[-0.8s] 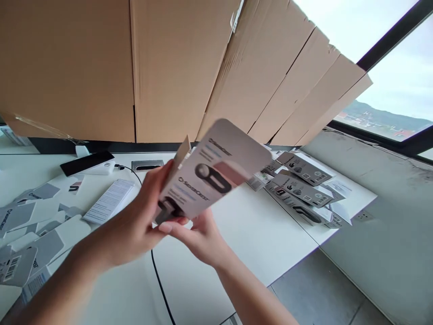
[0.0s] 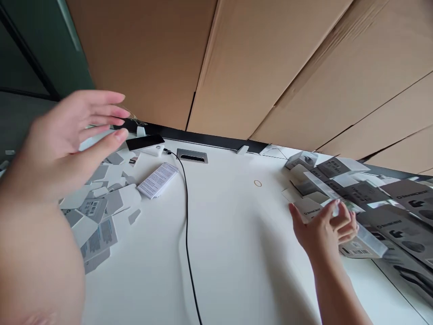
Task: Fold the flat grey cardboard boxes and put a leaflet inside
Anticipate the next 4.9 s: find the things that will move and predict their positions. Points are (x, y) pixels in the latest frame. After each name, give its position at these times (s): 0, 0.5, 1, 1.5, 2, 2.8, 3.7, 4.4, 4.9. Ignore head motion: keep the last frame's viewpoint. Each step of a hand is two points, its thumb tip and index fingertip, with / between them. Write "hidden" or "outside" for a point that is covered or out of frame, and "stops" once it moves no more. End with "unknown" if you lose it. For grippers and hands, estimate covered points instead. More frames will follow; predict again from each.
grey SilverCrest cardboard box: (333, 226) (353, 222) stops
grey SilverCrest cardboard box: hidden (94, 212) (94, 221) (133, 201) (225, 172) (195, 178) (210, 170) (212, 161) (226, 147)
left hand: (131, 141)/(119, 95) (87, 212)/(97, 207) (92, 233)/(108, 222) (166, 201)/(149, 144) (222, 221)/(180, 121) (167, 231)/(209, 148) (176, 194)/(205, 136) (186, 177)/(213, 129) (190, 171)/(209, 124)
right hand: (285, 199)/(333, 189) (188, 200)/(196, 175) (190, 198)/(197, 175) (193, 247)/(186, 188) (216, 177)/(207, 158) (223, 173)/(328, 67) (252, 230)/(243, 167) (225, 161)/(237, 159) (221, 172)/(243, 142)

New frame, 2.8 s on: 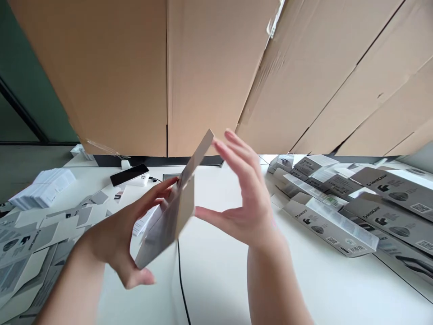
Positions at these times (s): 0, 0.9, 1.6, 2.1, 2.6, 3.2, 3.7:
grey SilverCrest cardboard box: (169, 212) (181, 202) (186, 190) (189, 180) (175, 175) (180, 167) (195, 180)
left hand: (149, 277)/(175, 183) (159, 229)/(173, 171) (168, 208)/(179, 164) (171, 202)/(173, 160) (189, 225)/(183, 197) (186, 196)/(161, 162) (196, 214)/(185, 171)
right hand: (183, 208)/(217, 133) (212, 263)/(205, 196) (196, 189)/(207, 185) (180, 208)/(193, 178) (163, 214)/(184, 163) (160, 212)/(182, 157) (192, 190)/(203, 158)

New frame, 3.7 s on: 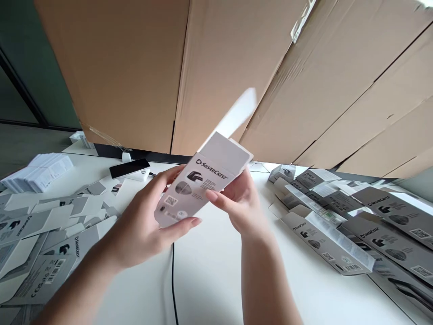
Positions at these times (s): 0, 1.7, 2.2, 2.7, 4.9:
grey SilverCrest cardboard box: (202, 181) (146, 188) (150, 191) (141, 182) (120, 173)
left hand: (199, 216)/(191, 170) (149, 155)/(155, 165) (147, 156)/(159, 172) unknown
right hand: (199, 191)/(211, 158) (168, 212)/(160, 209) (168, 225)/(169, 197) (155, 242)/(162, 193) (153, 264)/(161, 246)

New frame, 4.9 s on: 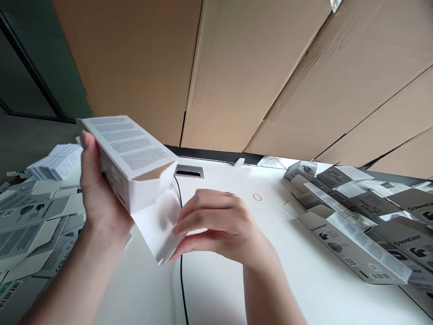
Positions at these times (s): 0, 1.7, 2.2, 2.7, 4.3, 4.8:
grey SilverCrest cardboard box: (132, 162) (163, 179) (167, 182) (176, 185) (172, 187) (56, 121)
folded white leaflet: hidden hidden hidden hidden (138, 207) (148, 202)
left hand: (81, 127)/(123, 128) (143, 139)/(164, 142) (156, 148)/(173, 149) (160, 145)/(181, 143) (188, 172)/(180, 171) (118, 141)/(60, 102)
right hand: (165, 254)/(173, 237) (185, 213)/(204, 203) (175, 225)/(206, 218) (188, 229)/(218, 215) (275, 285)/(233, 179) (133, 228)/(149, 190)

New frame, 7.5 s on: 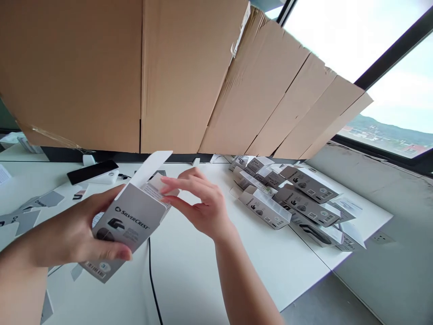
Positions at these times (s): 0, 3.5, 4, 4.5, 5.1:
grey SilverCrest cardboard box: (127, 226) (262, 177) stops
grey SilverCrest cardboard box: (13, 276) (13, 276) outside outside (73, 323)
right hand: (162, 197)/(154, 187) (170, 208)/(171, 201) outside/(27, 273) outside/(29, 294) (159, 226)/(175, 238)

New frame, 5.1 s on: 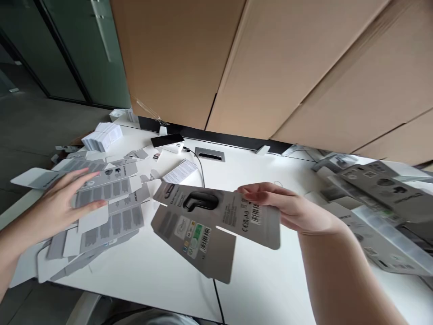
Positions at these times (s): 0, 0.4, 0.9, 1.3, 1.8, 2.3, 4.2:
grey SilverCrest cardboard box: (206, 221) (312, 205) (278, 147) (262, 155) (273, 151) (197, 152) (235, 122)
left hand: (105, 195)/(101, 175) (217, 271)/(264, 156) unknown
right hand: (237, 193)/(247, 210) (323, 152)/(313, 180) (229, 173)/(252, 127) (228, 178)/(247, 163) (238, 186)/(264, 173) (244, 179)/(251, 153) (295, 127)/(287, 149)

